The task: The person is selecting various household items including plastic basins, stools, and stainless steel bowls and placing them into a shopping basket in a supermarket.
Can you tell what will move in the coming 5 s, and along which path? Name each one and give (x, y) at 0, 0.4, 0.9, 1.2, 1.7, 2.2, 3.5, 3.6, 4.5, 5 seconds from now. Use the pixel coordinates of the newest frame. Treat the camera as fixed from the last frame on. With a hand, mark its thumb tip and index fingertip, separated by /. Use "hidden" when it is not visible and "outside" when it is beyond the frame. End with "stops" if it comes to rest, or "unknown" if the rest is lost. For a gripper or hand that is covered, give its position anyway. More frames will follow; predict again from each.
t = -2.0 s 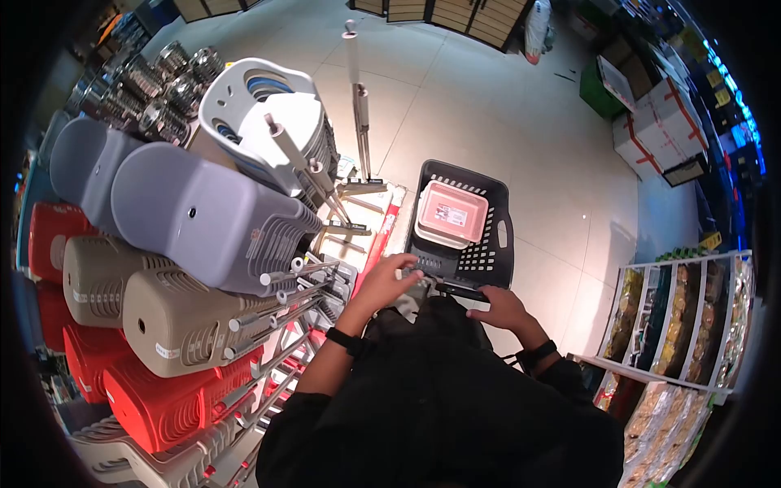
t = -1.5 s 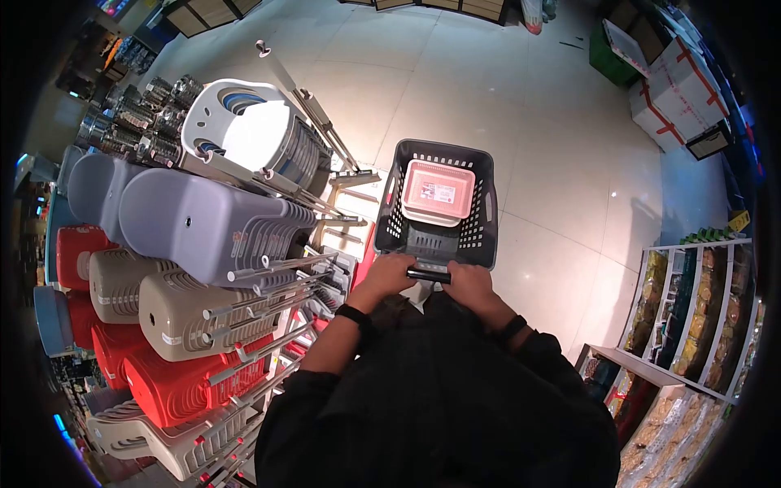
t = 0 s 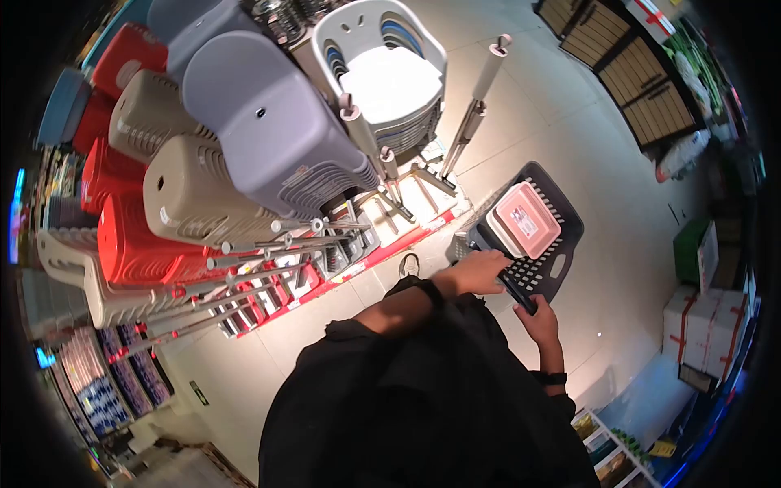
black wheeled shopping basket: (522, 237) (518, 232) (518, 232) (518, 232) (532, 233) (547, 217) (551, 165) (550, 160) (535, 117) (523, 94)
pink perforated plastic basket: (526, 220) (521, 218) (521, 218) (521, 218) (536, 220) (552, 208) (548, 149) (549, 146) (531, 108) (517, 83)
left hand: (500, 288)/(508, 260) (336, 239)/(325, 235) (302, 225)/(294, 222) (344, 209)/(338, 202) (499, 283)/(509, 262) (532, 273)/(529, 259) (584, 220)/(573, 212) (586, 213)/(574, 204) (589, 155)/(575, 151) (582, 117)/(568, 115)
right hand: (517, 306)/(531, 301) (477, 239)/(484, 220) (441, 255)/(448, 238) (494, 266)/(508, 249) (527, 307)/(537, 303) (551, 288)/(561, 284) (594, 213)/(599, 212) (594, 208)/(598, 203) (598, 148)/(600, 146) (587, 107)/(591, 107)

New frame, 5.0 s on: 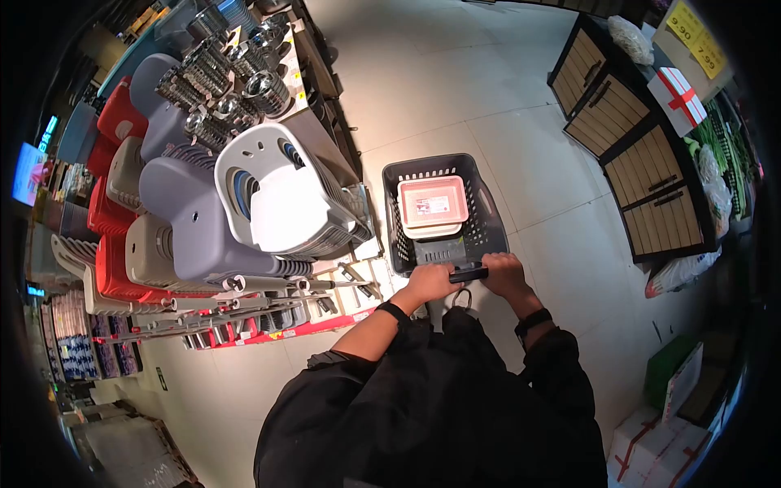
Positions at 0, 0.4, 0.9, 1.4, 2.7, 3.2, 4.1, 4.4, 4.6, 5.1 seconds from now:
black wheeled shopping basket: (442, 215) (432, 189) (424, 170) (409, 144) (389, 91) (379, 79) (369, 61) (367, 56) (363, 52) (358, 42)
pink perforated plastic basket: (433, 203) (427, 181) (416, 158) (395, 125) (378, 65) (360, 54) (359, 30) (356, 25) (351, 23) (340, 17)
left hand: (462, 283)/(446, 275) (450, 247)/(439, 240) (447, 219)/(436, 213) (434, 175)/(421, 173) (401, 93)/(390, 94) (386, 73)/(379, 74) (369, 48)/(362, 51) (366, 40)/(358, 44) (363, 34)/(357, 38) (356, 23)/(350, 27)
right hand: (485, 264)/(490, 265) (476, 237)/(479, 226) (470, 208)/(472, 196) (453, 165)/(455, 162) (418, 92)/(418, 85) (403, 66)/(405, 65) (385, 47)/(385, 43) (381, 39)/(381, 36) (379, 34)/(378, 30) (369, 21)/(369, 19)

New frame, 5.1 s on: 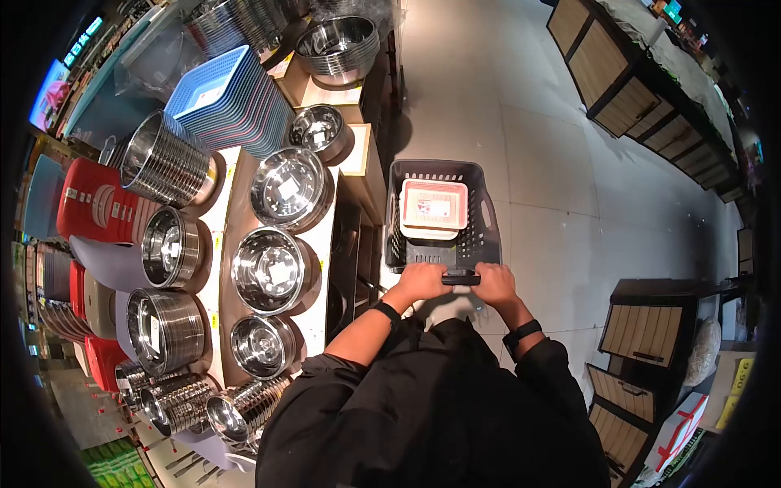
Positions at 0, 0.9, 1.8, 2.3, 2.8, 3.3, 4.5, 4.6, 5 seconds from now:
black wheeled shopping basket: (441, 217) (437, 175) (439, 137) (436, 130) (436, 130) (436, 130) hidden hidden hidden
pink perforated plastic basket: (433, 205) (445, 144) (429, 94) (442, 74) (434, 107) (429, 111) (241, 24) (216, 36) (192, 65)
left hand: (450, 287)/(438, 277) (454, 212)/(441, 203) (451, 144)/(444, 140) (455, 113)/(443, 123) (411, 100)/(410, 108) (409, 114)/(404, 118) (197, 62)/(171, 83) (187, 64)/(159, 86) (196, 76)/(166, 97)
right hand: (474, 281)/(478, 273) (474, 211)/(479, 201) (472, 141)/(475, 139) (471, 104)/(475, 111) (456, 124)/(466, 126) (452, 123)/(456, 127) outside/(290, 2) (263, 8)/(259, 19) (211, 56)/(208, 73)

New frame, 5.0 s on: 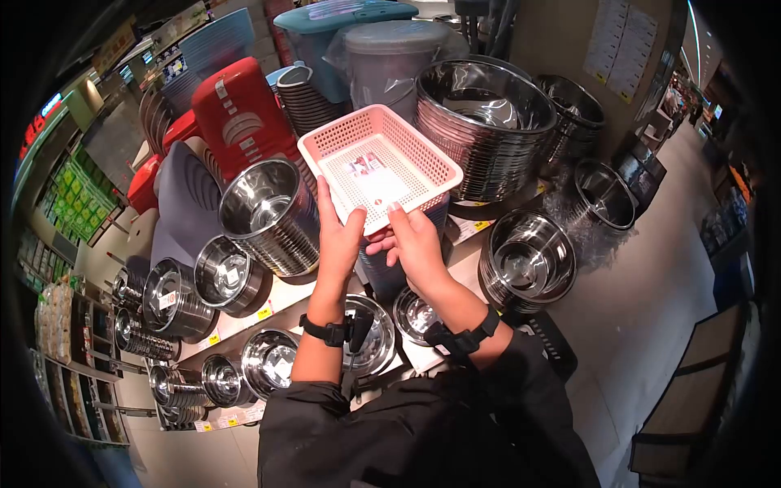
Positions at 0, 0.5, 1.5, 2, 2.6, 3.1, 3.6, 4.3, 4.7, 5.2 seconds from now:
black wheeled shopping basket: hidden hidden (536, 375) (538, 376) (557, 356) (574, 342) (588, 336) (587, 321) stops
pink perforated plastic basket: (378, 168) (372, 180) (395, 184) stops
left hand: (361, 204)/(322, 176) (355, 217)/(332, 190) (512, 396)/(524, 374) (498, 408)/(505, 403) (531, 380)/(538, 373) (560, 352)/(563, 351) (580, 347)/(584, 345) (570, 282)/(561, 268) (493, 246)/(475, 241) (484, 244)/(479, 236)
right hand: (394, 201)/(378, 210) (412, 198)/(426, 176) (504, 433)/(520, 422) (513, 435)/(521, 434) (540, 405)/(548, 407) (566, 383)/(571, 386) (589, 374)/(593, 377) (604, 293)/(598, 281) (568, 253)/(560, 249) (569, 253)/(556, 244)

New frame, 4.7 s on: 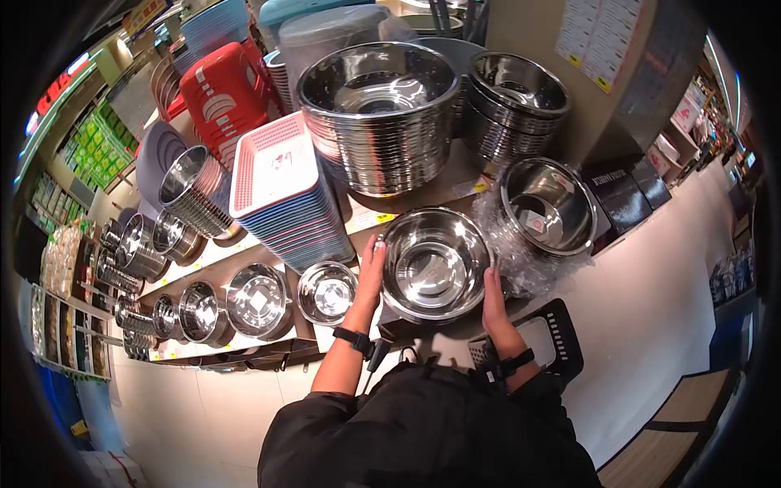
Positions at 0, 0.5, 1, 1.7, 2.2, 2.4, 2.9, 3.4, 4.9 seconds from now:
black wheeled shopping basket: (535, 346) (535, 346) (535, 346) (541, 360) (552, 352) (563, 343) (583, 334) (590, 326) (590, 326)
left hand: (381, 241)/(376, 234) (379, 238)/(386, 229) (380, 245)/(374, 228) (507, 387)/(523, 374) (536, 371)/(541, 368) (548, 357)/(554, 355) (576, 336)/(580, 334) (597, 336)/(597, 317) (499, 189)/(492, 179)
right hand: (489, 268)/(489, 261) (489, 268)/(481, 254) (521, 324)/(523, 314) (521, 410)/(524, 410) (547, 397)/(549, 397) (557, 383)/(559, 386) (585, 360)/(584, 367) (618, 316)/(613, 312) (593, 199)/(576, 189)

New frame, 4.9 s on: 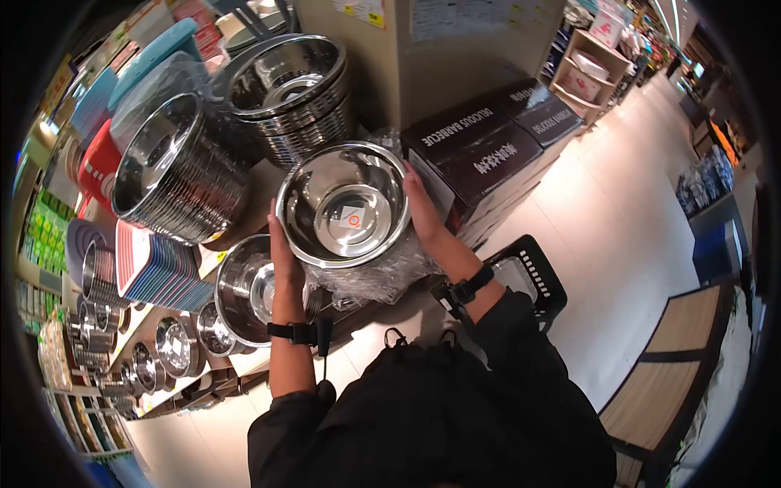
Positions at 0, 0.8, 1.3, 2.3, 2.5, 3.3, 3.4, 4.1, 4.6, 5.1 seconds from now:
black wheeled shopping basket: (515, 290) (520, 299) (532, 298) (564, 247) (569, 239) (571, 219) (570, 216) stops
left hand: (267, 211)/(279, 194) (494, 341)/(504, 315) (500, 317)/(508, 308) (565, 277)/(564, 267) (572, 269)/(569, 259) (581, 247)/(581, 241) (583, 244)/(582, 238) (501, 216)/(499, 220) (442, 211)/(431, 198) (428, 230)/(417, 221)
right hand: (410, 171)/(401, 160) (501, 355)/(513, 344) (515, 346)/(525, 344) (583, 287)/(586, 286) (588, 279)/(591, 277) (596, 255)/(600, 253) (596, 254)/(601, 250) (578, 122)/(562, 121) (548, 122)/(537, 120) (542, 124)/(530, 126)

